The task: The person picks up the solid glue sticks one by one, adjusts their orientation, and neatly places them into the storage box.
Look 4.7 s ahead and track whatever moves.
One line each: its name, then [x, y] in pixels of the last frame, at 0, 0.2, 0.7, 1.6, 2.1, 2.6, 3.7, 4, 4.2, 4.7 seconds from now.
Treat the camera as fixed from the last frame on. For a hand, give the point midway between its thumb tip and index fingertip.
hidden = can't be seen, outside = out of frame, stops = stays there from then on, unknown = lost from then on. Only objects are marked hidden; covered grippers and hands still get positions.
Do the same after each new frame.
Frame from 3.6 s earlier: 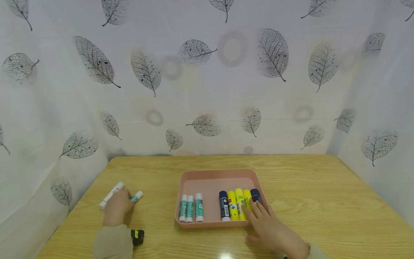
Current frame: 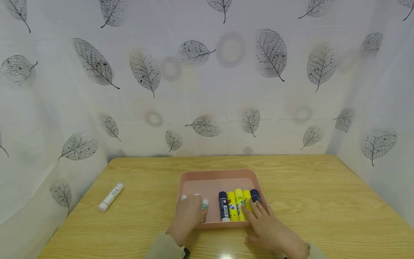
left hand: [203, 209] [203, 209] [202, 211] [195, 199] [180, 186] [151, 181] [110, 197] [111, 199] [113, 200] [116, 199]

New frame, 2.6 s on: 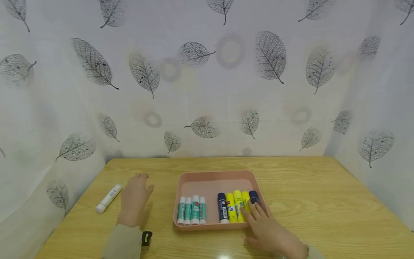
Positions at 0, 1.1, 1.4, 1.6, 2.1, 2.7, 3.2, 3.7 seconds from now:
white glue stick: [109, 199] [111, 196] [113, 199] [115, 199] [117, 198] [134, 181] [166, 181] hidden
left hand: [149, 183] [108, 198] [109, 200] [111, 201] [114, 200] [132, 186] [164, 187] unknown

